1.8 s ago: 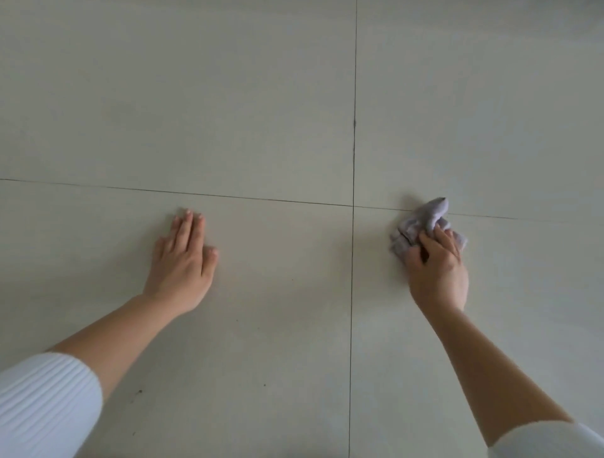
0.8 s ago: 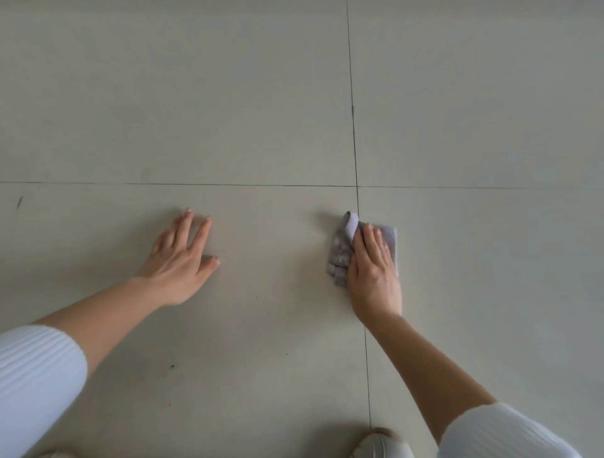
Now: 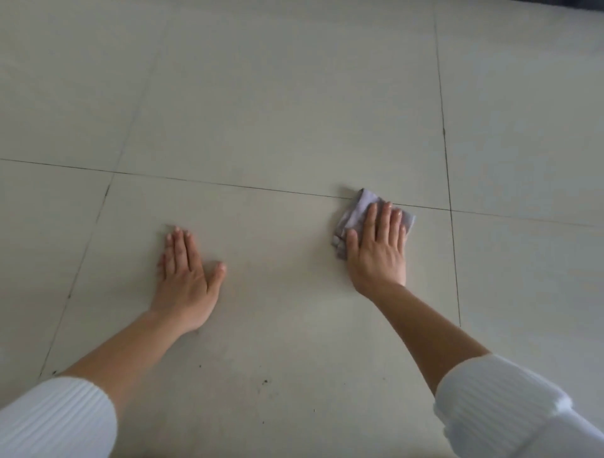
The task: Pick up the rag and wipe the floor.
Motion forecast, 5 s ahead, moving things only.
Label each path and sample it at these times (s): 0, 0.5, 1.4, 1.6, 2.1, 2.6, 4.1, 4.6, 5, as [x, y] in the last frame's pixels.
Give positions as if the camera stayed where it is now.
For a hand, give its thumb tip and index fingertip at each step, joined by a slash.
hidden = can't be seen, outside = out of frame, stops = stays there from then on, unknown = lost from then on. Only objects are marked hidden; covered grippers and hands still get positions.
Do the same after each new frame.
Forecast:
gray folded rag: [372, 228] [287, 285] [261, 236] [303, 172] [193, 192] [260, 193] [198, 117] [250, 67] [242, 39]
left hand: [219, 259]/[183, 232] [202, 256]/[166, 229] [179, 244]/[143, 217] [167, 230]/[130, 204] [156, 223]/[126, 202] [142, 212]/[107, 187] [151, 128]/[134, 114] stops
right hand: [352, 228]/[378, 204] [280, 296]/[279, 266] [255, 244]/[253, 223] [287, 173]/[298, 148] [181, 202]/[169, 172] [245, 195]/[257, 174] [184, 122]/[189, 104] [235, 70]/[248, 50] [223, 39]/[237, 23]

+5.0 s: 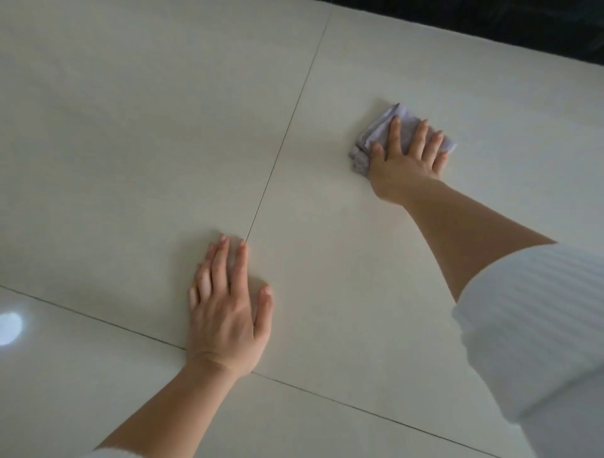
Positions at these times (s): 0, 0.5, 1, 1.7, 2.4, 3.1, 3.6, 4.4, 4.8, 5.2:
gray folded rag: [400, 144] [414, 213] [271, 406] outside outside [153, 388] [121, 412] [230, 299] [224, 218] [104, 141]
left hand: [263, 283]/[238, 245] [263, 287]/[240, 248] [245, 279]/[233, 238] [73, 393]/[62, 337] [50, 417]/[33, 357] [26, 434]/[5, 361] [5, 400]/[15, 355] [12, 320]/outside [36, 228]/[13, 192] [37, 226]/[22, 192]
right hand: [374, 144]/[395, 117] [395, 216]/[412, 182] [258, 425]/[253, 371] outside/[109, 442] outside/[193, 444] [121, 402]/[142, 341] [79, 440]/[127, 364] [210, 304]/[231, 258] [202, 222]/[227, 184] [81, 146]/[91, 111]

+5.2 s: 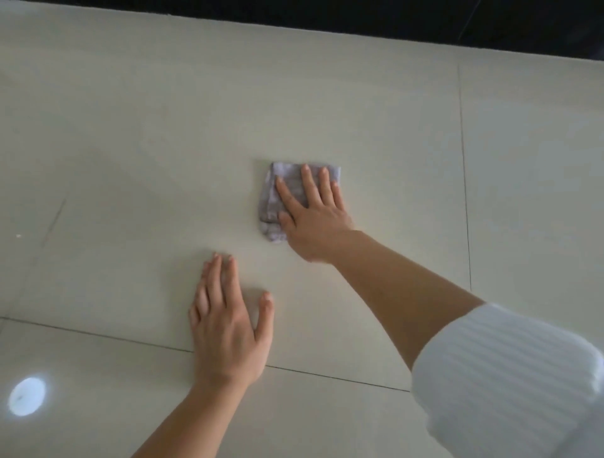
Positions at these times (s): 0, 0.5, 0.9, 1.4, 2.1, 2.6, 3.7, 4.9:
gray folded rag: [299, 199] [419, 218] [383, 293] outside outside [440, 441] [318, 306] [253, 201]
left hand: [262, 294]/[228, 261] [263, 292]/[229, 260] [264, 291]/[231, 258] [219, 375]/[191, 331] outside outside/[87, 419] outside/[49, 400] [69, 379]/[48, 335]
right hand: [283, 207]/[282, 172] [397, 222]/[416, 191] [368, 302]/[380, 256] outside outside [435, 447]/[438, 403] [297, 306]/[320, 271] [230, 206]/[245, 176]

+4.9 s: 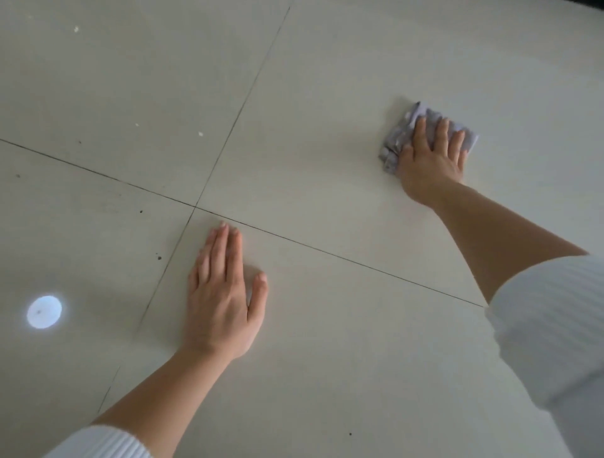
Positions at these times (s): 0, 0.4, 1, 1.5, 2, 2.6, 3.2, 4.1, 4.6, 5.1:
gray folded rag: [426, 143] [355, 155] [247, 147] [337, 148] [424, 294] [332, 413] outside outside [512, 413] [490, 424]
left hand: [258, 273]/[231, 232] [257, 273]/[232, 234] [256, 274]/[233, 237] [257, 274]/[234, 234] [229, 271]/[216, 227] [261, 330]/[252, 281] [342, 398]/[314, 342] [349, 367]/[334, 313] [344, 367]/[320, 316] [354, 387]/[323, 329]
right hand: [404, 144]/[418, 117] [343, 162]/[353, 131] [242, 156]/[230, 122] [317, 155]/[324, 126] [408, 308]/[413, 261] [325, 440]/[309, 389] outside outside [493, 423]/[492, 371] [524, 427]/[536, 440]

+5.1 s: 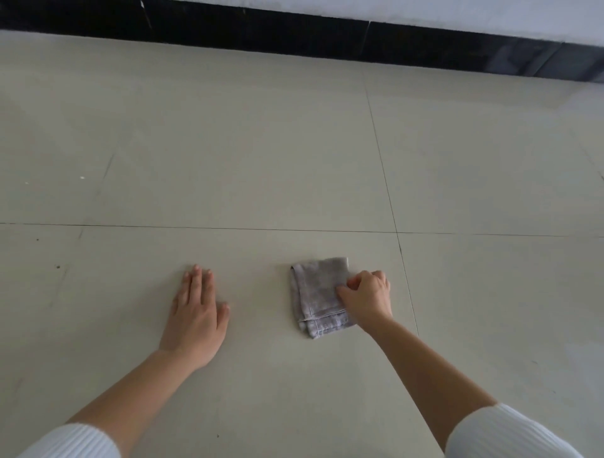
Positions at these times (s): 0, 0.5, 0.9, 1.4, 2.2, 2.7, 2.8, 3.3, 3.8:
gray folded rag: [323, 296] [284, 268] hidden hidden hidden hidden hidden hidden hidden
left hand: [224, 302]/[204, 281] [161, 324]/[133, 277] unknown
right hand: [342, 289]/[347, 292] [288, 278]/[280, 287] unknown

